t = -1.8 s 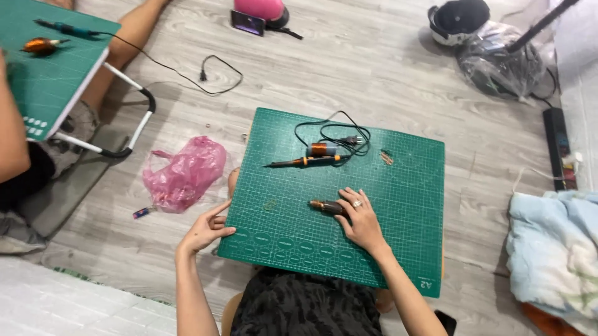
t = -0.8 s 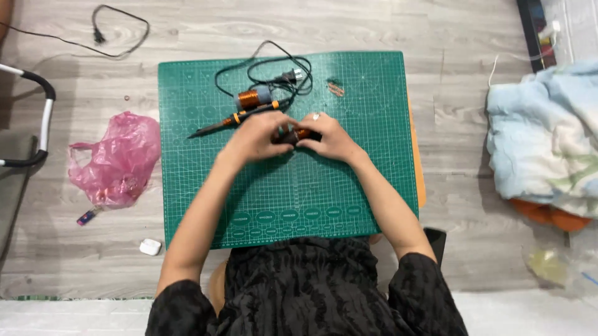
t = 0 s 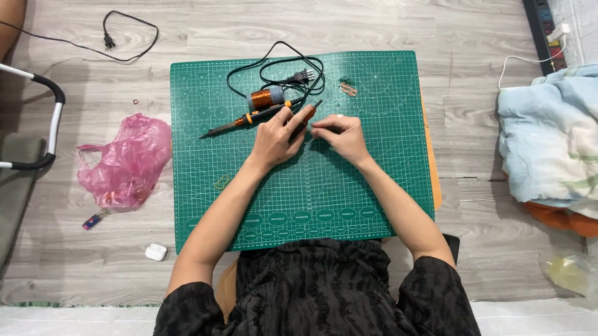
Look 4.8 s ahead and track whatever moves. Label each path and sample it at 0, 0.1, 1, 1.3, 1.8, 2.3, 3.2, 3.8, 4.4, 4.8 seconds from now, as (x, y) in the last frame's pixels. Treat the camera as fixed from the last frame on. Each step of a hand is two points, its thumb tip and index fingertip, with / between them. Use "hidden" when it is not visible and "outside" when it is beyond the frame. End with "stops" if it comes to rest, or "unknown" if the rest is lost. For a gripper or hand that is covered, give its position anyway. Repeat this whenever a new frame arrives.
brown screwdriver wound with copper wire: (301, 124) (300, 124) (300, 134) (295, 136) (295, 138) stops
left hand: (305, 128)/(313, 106) (305, 128)/(312, 106) (296, 124)/(313, 115) (300, 115)/(313, 120) (294, 112)/(307, 122) (300, 118)/(310, 127) stops

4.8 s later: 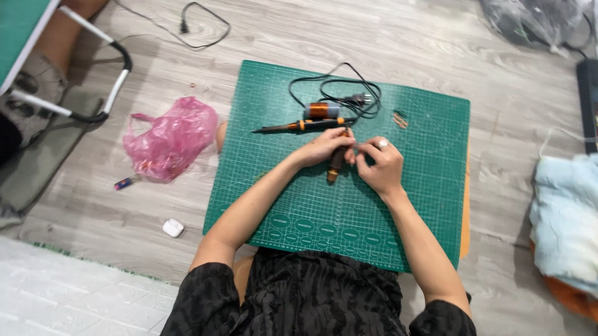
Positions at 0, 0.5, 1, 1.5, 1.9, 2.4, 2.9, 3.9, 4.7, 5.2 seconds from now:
brown screwdriver wound with copper wire: (338, 157) (335, 165) (333, 153) (336, 146) (346, 142) (347, 140) (348, 140) (353, 133) (358, 139) (350, 151)
left hand: (352, 139)/(353, 147) (348, 142)/(349, 154) (344, 134)/(342, 144) (342, 125)/(342, 135) (346, 132)/(350, 132) (348, 141)/(348, 127) (346, 145)/(345, 126) (352, 132)/(344, 123) (354, 130)/(352, 119) (357, 142)/(361, 128)
right hand: (363, 150)/(356, 150) (362, 165)/(355, 159) (350, 173)/(348, 171) (341, 176)/(347, 169) (358, 174)/(364, 165) (354, 170)/(363, 160) (359, 164)/(368, 159) (371, 149)/(375, 158) (396, 141)/(393, 143) (387, 146)/(386, 150)

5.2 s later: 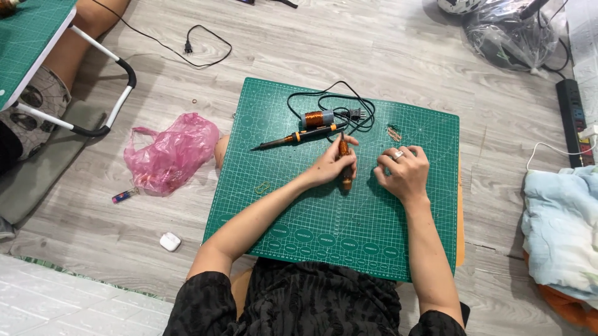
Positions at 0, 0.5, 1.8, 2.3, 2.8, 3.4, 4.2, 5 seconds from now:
left hand: (353, 155)/(357, 142) (355, 152)/(357, 154) (353, 156)/(353, 157) (350, 149)/(349, 150) (348, 151)/(349, 153) (340, 146)/(340, 150) (336, 140)/(335, 145) (340, 141)/(340, 144)
right hand: (381, 159)/(380, 163) (364, 155)/(373, 141) outside (368, 183)/(374, 191) (356, 174)/(359, 179) (351, 176)/(349, 177) (361, 177)/(361, 177) (362, 169)/(360, 167)

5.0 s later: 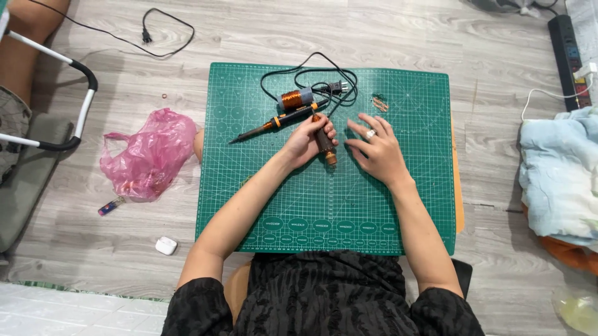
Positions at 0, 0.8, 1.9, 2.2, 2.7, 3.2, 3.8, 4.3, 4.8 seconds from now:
left hand: (324, 116)/(324, 120) (316, 112)/(317, 116) (324, 115)/(326, 118) (321, 113)/(323, 117) (325, 112)/(325, 116) (333, 118)/(333, 121) (334, 118)/(336, 120) stops
right hand: (350, 143)/(347, 142) (337, 166)/(338, 167) (340, 155)/(342, 155) (344, 154)/(345, 157) (362, 146)/(367, 148) (370, 132)/(378, 142) (361, 136)/(366, 130) stops

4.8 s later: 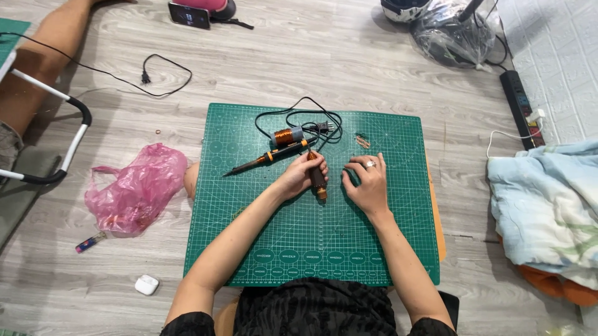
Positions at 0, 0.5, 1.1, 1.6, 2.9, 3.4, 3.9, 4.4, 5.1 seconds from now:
left hand: (320, 157)/(322, 158) (319, 157)/(320, 159) (319, 157)/(320, 158) (319, 157)/(320, 158) (319, 158)/(321, 159) (318, 158)/(320, 159) (318, 158)/(320, 159) (317, 156)/(321, 158) (328, 167)/(331, 160)
right hand: (344, 171)/(346, 168) (344, 170)/(346, 167) (344, 170)/(345, 167) (346, 170)/(350, 155) (346, 171)/(350, 155) (345, 171)/(349, 155) (345, 171)/(348, 155) (346, 170)/(350, 153) (353, 162)/(363, 168)

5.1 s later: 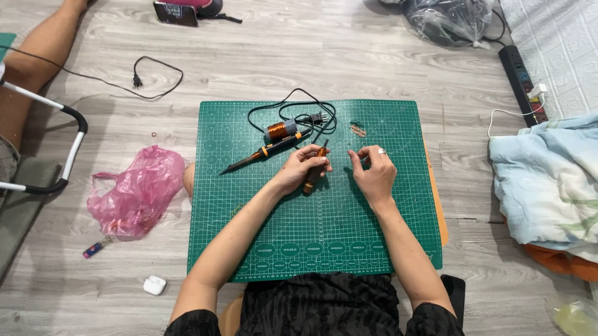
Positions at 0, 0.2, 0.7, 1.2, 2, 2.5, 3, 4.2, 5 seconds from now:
brown screwdriver wound with copper wire: (315, 171) (313, 170) (316, 172) (319, 173) (326, 188) (326, 189) (325, 181) (317, 168) (324, 188)
left hand: (325, 158)/(328, 150) (322, 158)/(327, 150) (325, 157)/(330, 151) (327, 164)/(332, 154) (332, 199)/(338, 182) (331, 200)/(338, 161) (334, 188)/(335, 175) (329, 171)/(330, 163) (332, 198)/(335, 179)
right hand: (350, 151)/(360, 157) (347, 153)/(357, 166) (336, 164)/(340, 151) (338, 165)/(333, 166) (338, 170)/(340, 168) (339, 163)/(356, 170) (341, 161)/(362, 170) (349, 170)/(339, 172) (342, 177)/(347, 174)

